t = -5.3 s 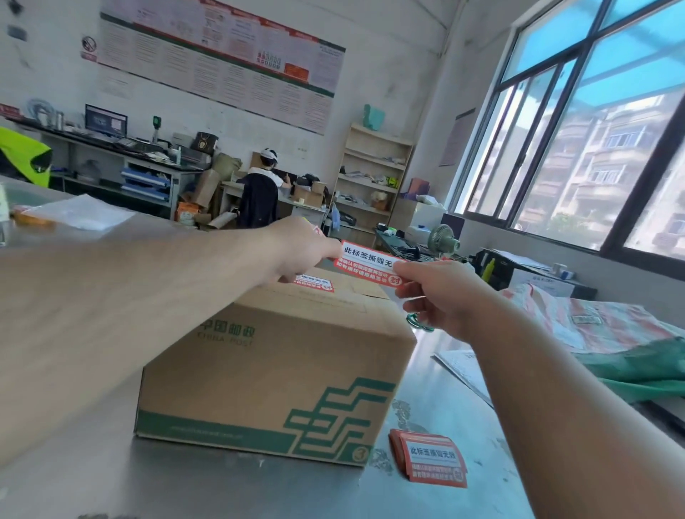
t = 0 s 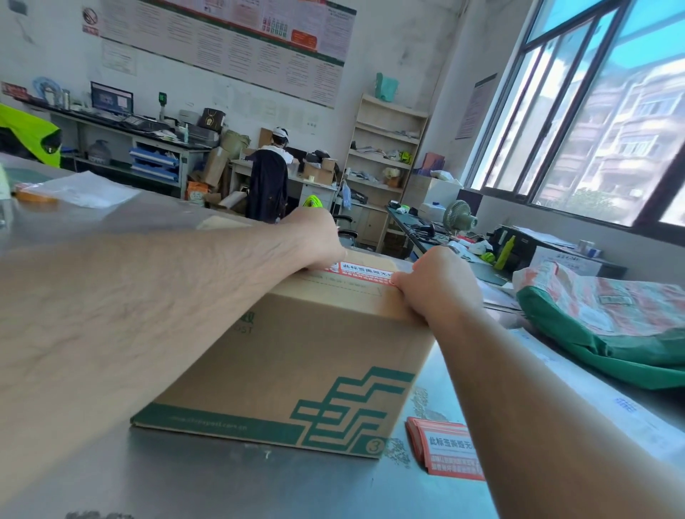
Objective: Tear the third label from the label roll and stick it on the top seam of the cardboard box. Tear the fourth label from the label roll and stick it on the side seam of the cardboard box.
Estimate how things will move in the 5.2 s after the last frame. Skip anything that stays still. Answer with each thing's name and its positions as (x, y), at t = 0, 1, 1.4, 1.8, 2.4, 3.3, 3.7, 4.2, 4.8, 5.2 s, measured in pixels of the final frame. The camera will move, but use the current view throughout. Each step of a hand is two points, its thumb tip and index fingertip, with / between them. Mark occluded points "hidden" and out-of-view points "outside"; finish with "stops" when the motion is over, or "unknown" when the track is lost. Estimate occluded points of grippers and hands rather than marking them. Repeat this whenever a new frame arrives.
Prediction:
red and white seal label: (451, 452) (451, 452) (451, 452) (451, 452) (456, 451) (462, 458) (457, 460) (463, 453) (454, 466) (449, 467)
crumpled label backing paper: hidden (333, 415) (377, 452) hidden hidden (365, 454) (367, 451) (364, 448) (361, 437) (361, 441)
left hand: (338, 248)/(317, 255) (383, 416)/(330, 438) (419, 452)/(371, 471) (380, 442)/(370, 473) (387, 438)/(396, 456) (395, 483)/(398, 452) (392, 466)/(395, 444) (394, 442)/(416, 438) (389, 441)/(396, 421) (384, 439)/(403, 450)
right hand: (397, 272)/(412, 280) (426, 397)/(437, 422) (475, 467)/(482, 483) (469, 450)/(482, 454) (445, 442)/(487, 463) (455, 449)/(502, 449) (478, 446)/(495, 450) (484, 443)/(486, 449) (477, 460)/(478, 469) (473, 460)/(474, 468)

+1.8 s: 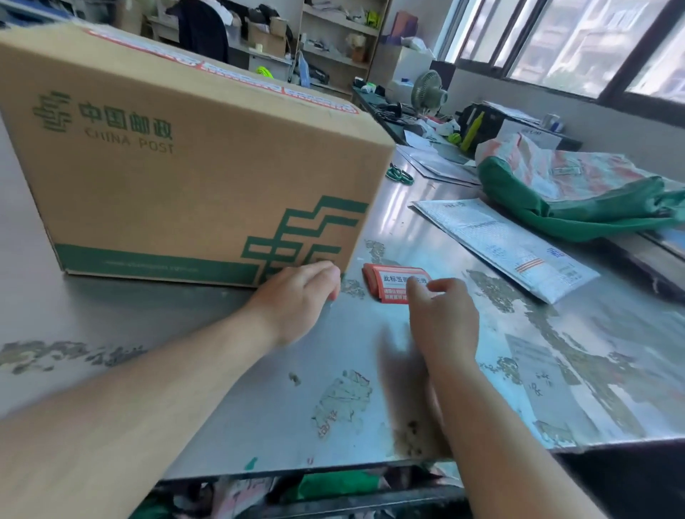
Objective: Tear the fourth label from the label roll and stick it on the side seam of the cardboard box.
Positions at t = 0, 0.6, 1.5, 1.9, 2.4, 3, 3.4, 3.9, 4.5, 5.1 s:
red and white seal label: (402, 285) (407, 286) (412, 290) (407, 291) (412, 281) (403, 288) (399, 289) (382, 290) (376, 292) (371, 293)
crumpled label backing paper: hidden hidden (320, 282) (323, 281) (318, 272) (316, 267) (316, 272) stops
left hand: (333, 267)/(326, 297) (341, 267)/(350, 283) (349, 303)/(351, 277) (346, 291)/(349, 273) (345, 261)/(368, 262) (343, 267)/(350, 252) (338, 267)/(356, 276) (356, 282)/(342, 290) (352, 273)/(336, 290) (348, 274)/(331, 293)
right hand: (418, 278)/(430, 284) (398, 278)/(434, 294) (406, 282)/(447, 280) (426, 277)/(441, 280) (432, 270)/(433, 275) (424, 281)/(424, 287) (420, 280)/(421, 286) (401, 283)/(408, 293) (392, 282)/(392, 297) (398, 280)/(393, 305)

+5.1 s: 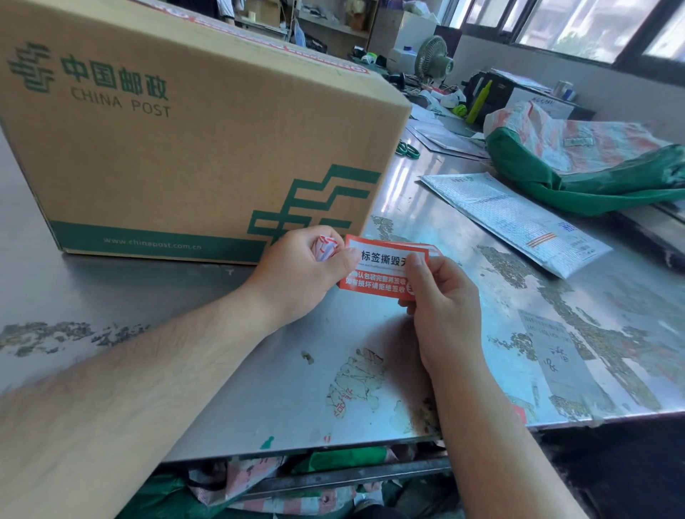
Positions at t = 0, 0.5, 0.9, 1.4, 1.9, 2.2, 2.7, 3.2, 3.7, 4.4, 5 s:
red and white seal label: (383, 269) (377, 268) (371, 264) (361, 256) (368, 261) (371, 262) (372, 267) (372, 270) stops
left hand: (360, 249)/(343, 269) (362, 243)/(349, 264) (358, 239)/(350, 260) (355, 235)/(354, 254) (359, 229)/(362, 254) (358, 232)/(364, 251) (359, 240)/(359, 253) (363, 246)/(361, 259) (359, 252)/(360, 257) (361, 258)/(360, 261) (364, 258)/(359, 264)
right hand: (412, 255)/(406, 281) (398, 255)/(403, 276) (388, 263)/(390, 267) (390, 264)/(370, 258) (397, 265)/(372, 257) (395, 265)/(375, 256) (398, 265)/(372, 261) (393, 263)/(364, 270) (404, 262)/(371, 262) (410, 263)/(372, 266) (411, 259)/(371, 261)

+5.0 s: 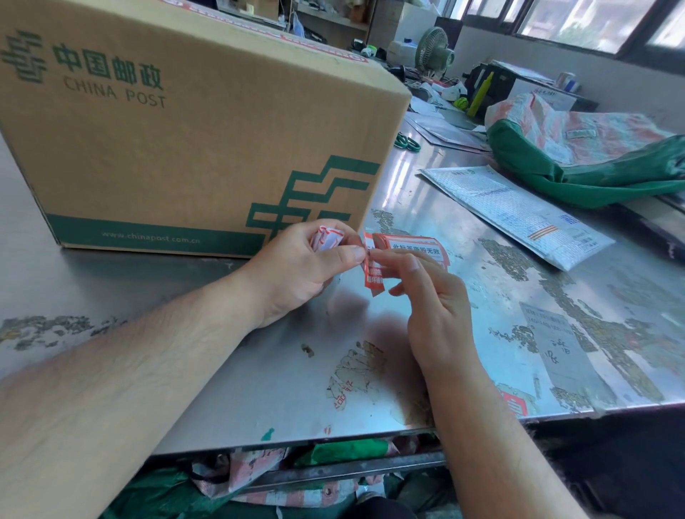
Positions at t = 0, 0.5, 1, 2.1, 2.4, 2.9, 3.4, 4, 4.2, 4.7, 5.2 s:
red and white seal label: (372, 266) (368, 265) (365, 264) (375, 271) (399, 258) (383, 265) (379, 260) (322, 263) (247, 234) outside outside
crumpled label backing paper: (327, 239) (330, 239) (329, 243) (341, 259) (322, 235) (331, 242) (313, 227) (126, 200) (38, 170) outside outside
left hand: (364, 250)/(359, 257) (362, 251)/(365, 255) (360, 256)/(364, 256) (369, 272)/(366, 281) (357, 245)/(351, 253) (385, 242)/(367, 251) (335, 224)/(320, 243) (190, 181)/(169, 159) (82, 159)/(126, 153) outside outside
right hand: (411, 251)/(371, 254) (396, 252)/(361, 257) (398, 255)/(361, 252) (391, 261)/(379, 270) (418, 255)/(404, 264) (403, 254)/(385, 267) (407, 260)/(397, 247) (367, 262)/(352, 225) (305, 217)/(267, 198) (131, 103)/(82, 116) outside

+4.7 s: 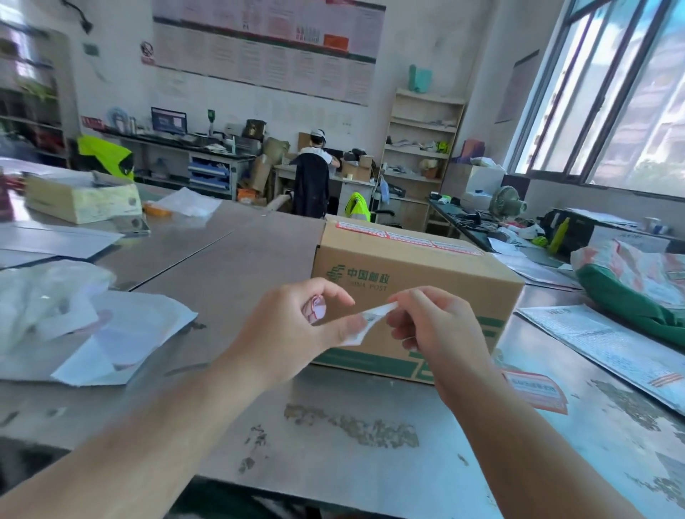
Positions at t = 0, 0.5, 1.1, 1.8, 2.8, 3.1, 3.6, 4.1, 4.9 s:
red and white seal label: (367, 322) (320, 270) (318, 213) (324, 212) (326, 224) (324, 225) (322, 229) stops
crumpled label backing paper: (314, 308) (268, 261) (277, 204) (289, 200) (304, 199) (300, 203) (294, 218) (287, 250) (297, 219)
left hand: (369, 315)/(351, 305) (308, 251)/(311, 273) (312, 194)/(313, 217) (315, 198)/(309, 202) (324, 206)/(322, 203) (320, 210)/(318, 209) (313, 220)/(321, 220) (301, 250)/(312, 246) (316, 216)/(312, 213)
right hand: (403, 305)/(386, 311) (374, 250)/(361, 263) (341, 203)/(337, 222) (358, 195)/(357, 208) (337, 215)/(338, 214) (331, 219)/(332, 222) (332, 220)/(328, 223) (334, 221)/(325, 221) (332, 218)/(319, 217)

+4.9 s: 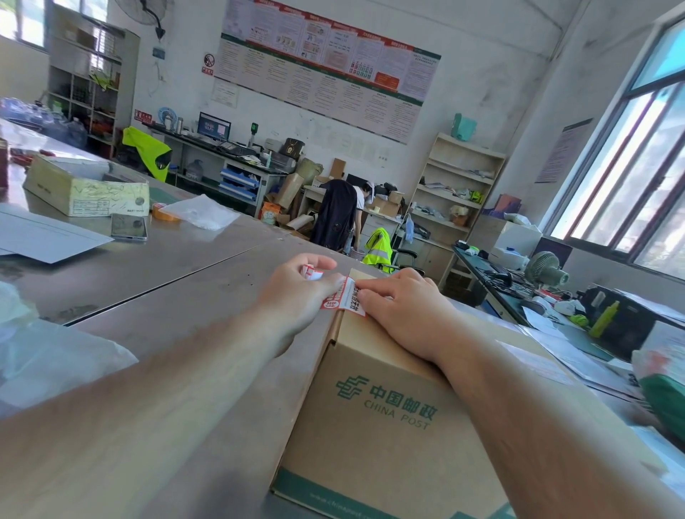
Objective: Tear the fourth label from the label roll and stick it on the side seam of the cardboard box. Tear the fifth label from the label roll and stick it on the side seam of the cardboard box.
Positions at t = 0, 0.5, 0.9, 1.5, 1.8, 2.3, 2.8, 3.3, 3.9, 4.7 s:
crumpled label backing paper: (312, 273) (314, 286) (314, 295) (317, 293) (317, 293) (300, 319) (261, 325) (343, 468) outside outside
left hand: (339, 274)/(335, 267) (337, 282)/(352, 281) (340, 286)/(350, 285) (352, 282)/(341, 302) (346, 280)/(349, 307) (346, 299)/(326, 329) (307, 300)/(299, 335) (401, 431)/(347, 507) outside outside
right hand: (361, 285)/(343, 276) (361, 285)/(343, 276) (361, 287)/(344, 278) (352, 291)/(338, 282) (360, 290)/(354, 295) (388, 281)/(375, 310) (406, 241)/(422, 305) (506, 478)/outside outside outside

